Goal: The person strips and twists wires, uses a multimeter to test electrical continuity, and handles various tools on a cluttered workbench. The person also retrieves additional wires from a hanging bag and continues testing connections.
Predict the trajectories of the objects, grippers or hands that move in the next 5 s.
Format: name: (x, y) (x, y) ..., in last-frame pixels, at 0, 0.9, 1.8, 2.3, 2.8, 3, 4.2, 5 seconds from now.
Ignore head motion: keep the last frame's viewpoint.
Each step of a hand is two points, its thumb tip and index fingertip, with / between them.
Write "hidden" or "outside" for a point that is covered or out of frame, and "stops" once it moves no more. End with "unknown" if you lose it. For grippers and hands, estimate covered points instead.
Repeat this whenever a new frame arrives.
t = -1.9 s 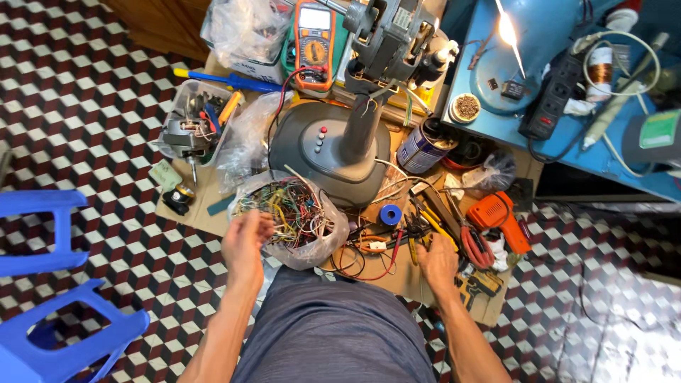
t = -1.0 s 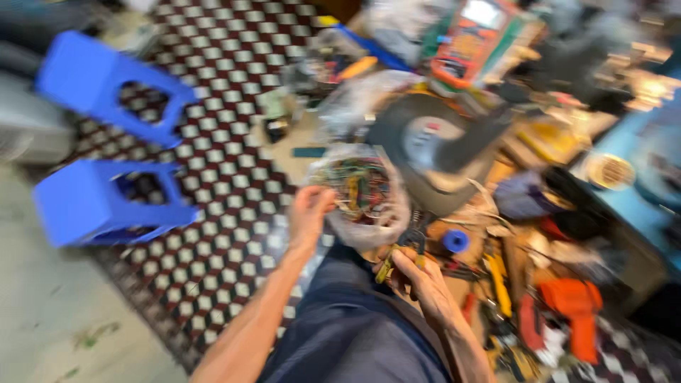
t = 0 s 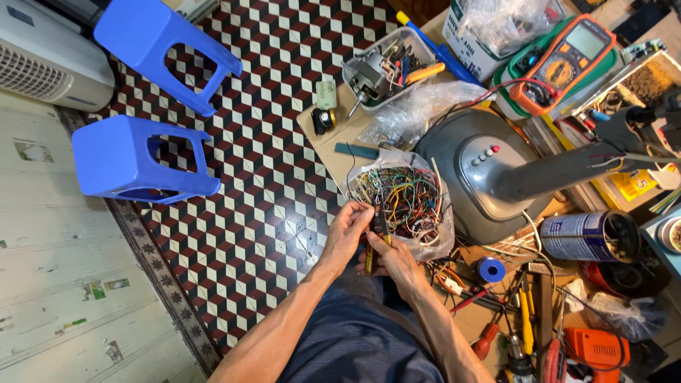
yellow-handled wire stripper: (379, 232) (377, 230) (473, 325) (512, 312) (533, 285) (533, 276) (532, 269) (537, 272)
short thin piece of wire: (349, 181) (344, 186) (405, 231) (488, 276) (527, 245) (534, 240) (539, 237) (547, 239)
left hand: (370, 212)/(371, 213) (364, 210)/(367, 211) (404, 236)/(404, 228) (474, 273)/(484, 272) (521, 244)/(522, 238) (530, 242)/(531, 236) (534, 239)/(534, 236) (546, 239)/(543, 238)
right hand: (373, 233)/(365, 247) (371, 229)/(363, 245) (466, 324)/(475, 325) (500, 322)/(485, 314) (533, 301)/(542, 289) (534, 295)/(556, 282) (536, 288)/(564, 277) (544, 284)/(573, 278)

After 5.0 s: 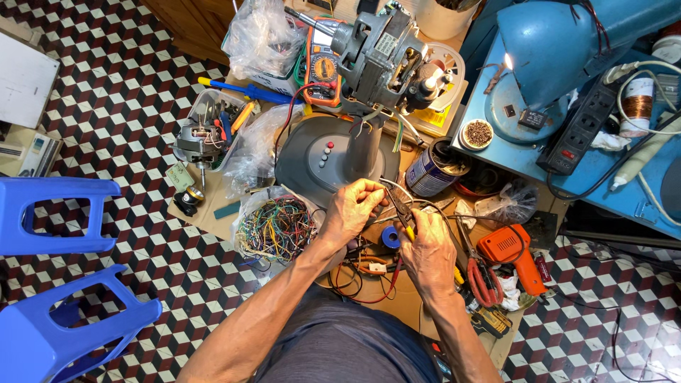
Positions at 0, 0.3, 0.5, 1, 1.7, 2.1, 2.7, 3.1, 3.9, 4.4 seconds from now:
yellow-handled wire stripper: (403, 218) (407, 216) (408, 216) (410, 215) (414, 214) (416, 222) (429, 256) (412, 261) stops
short thin piece of wire: (384, 191) (388, 191) (389, 190) (392, 190) (397, 192) (400, 200) (394, 205) (385, 218) (375, 249) (363, 239)
left hand: (381, 193)/(384, 192) (383, 191)/(387, 192) (385, 191)/(388, 193) (388, 191)/(390, 192) (394, 192)/(396, 192) (395, 202)/(393, 209) (385, 204)/(391, 202) (380, 210)/(384, 204) (336, 126)/(336, 107) (360, 142)/(365, 140)
right hand: (398, 228)/(412, 210) (402, 227)/(416, 209) (404, 227)/(417, 210) (412, 227)/(418, 221) (418, 229)/(424, 219) (420, 232)/(421, 232) (424, 265)/(443, 261) (380, 236)/(381, 217) (375, 259)/(373, 258) (361, 252)/(359, 246)

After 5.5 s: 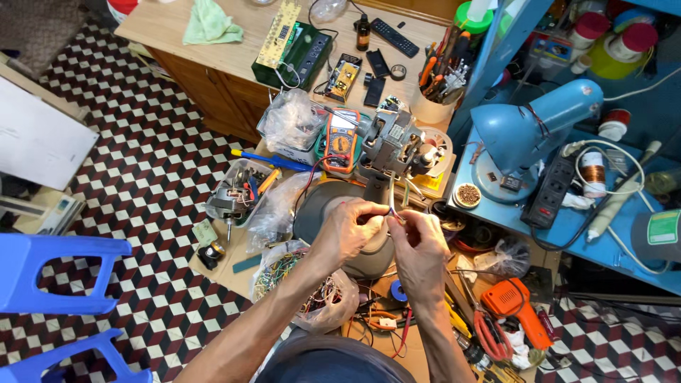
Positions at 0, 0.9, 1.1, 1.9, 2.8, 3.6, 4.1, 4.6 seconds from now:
yellow-handled wire stripper: (429, 311) (429, 311) (429, 311) (429, 311) (429, 311) (422, 312) (437, 261) (424, 232)
short thin piece of wire: (390, 214) (396, 204) (398, 206) (431, 206) hidden hidden hidden hidden
left hand: (379, 220)/(383, 208) (387, 207)/(389, 196) (392, 212)/(395, 200) (405, 203)/(407, 197) (416, 215)/(414, 208) (411, 211)/(409, 209) (409, 213)/(409, 204) (411, 214)/(413, 203)
right hand: (392, 223)/(401, 217) (400, 214)/(395, 209) (401, 206)/(401, 202) (450, 210)/(444, 207) (469, 294)/(461, 294) (420, 330)/(431, 314) (427, 272)/(432, 262) (408, 251)/(424, 233)

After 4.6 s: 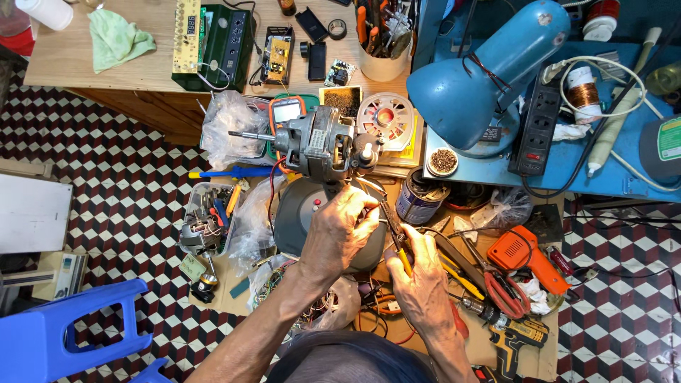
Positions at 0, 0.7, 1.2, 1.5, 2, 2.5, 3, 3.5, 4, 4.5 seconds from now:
yellow-handled wire stripper: (397, 236) (396, 235) (395, 235) (395, 235) (395, 232) (396, 232) (395, 235) (445, 220) (448, 281) (455, 280)
left hand: (377, 218)/(374, 206) (374, 219)/(376, 205) (374, 219)/(375, 205) (375, 219)/(376, 205) (374, 218)/(376, 204) (375, 217)/(376, 203) (370, 218)/(373, 207) (360, 224)/(364, 217) (367, 224)/(369, 215) (371, 234)/(372, 221)
right hand: (390, 254)/(405, 225) (388, 256)/(403, 225) (387, 251)/(404, 225) (384, 248)/(403, 225) (383, 248)/(404, 222) (387, 244)/(404, 225) (401, 257)/(402, 223) (436, 227)/(437, 237) (445, 288)/(457, 286) (451, 299)/(482, 283)

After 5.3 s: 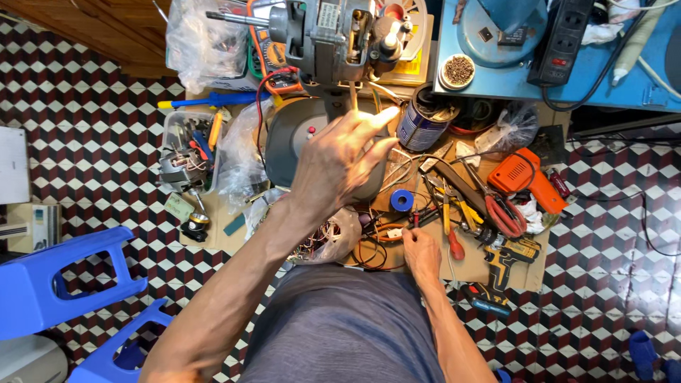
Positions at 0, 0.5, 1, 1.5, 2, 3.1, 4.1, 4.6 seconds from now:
clear plastic bag of colored wires: (319, 236) (319, 236) (299, 231) (301, 230) (295, 234) (308, 226) (287, 244) (366, 287)
left hand: (393, 144)/(393, 111) (256, 200)/(247, 179) (266, 242)/(244, 225) (257, 237)/(249, 247) (262, 239)/(247, 241) (242, 225)/(243, 226) (279, 275)/(294, 261) outside/(345, 351)
right hand: (407, 231)/(409, 237) (428, 229)/(426, 228) (369, 216)/(374, 209) (309, 246)/(305, 240) (318, 241)/(316, 228) (342, 235)/(344, 214) (303, 279)/(302, 270) (364, 347)/(363, 332)

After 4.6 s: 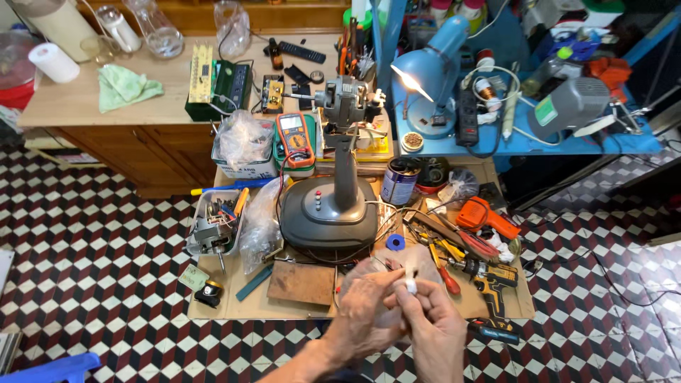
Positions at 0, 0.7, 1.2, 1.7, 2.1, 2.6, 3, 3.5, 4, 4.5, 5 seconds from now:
clear plastic bag of colored wires: (394, 279) outside outside outside hidden hidden hidden hidden hidden hidden hidden
left hand: (407, 317)/(398, 267) outside outside unknown
right hand: (405, 292)/(401, 288) outside/(506, 376) outside unknown

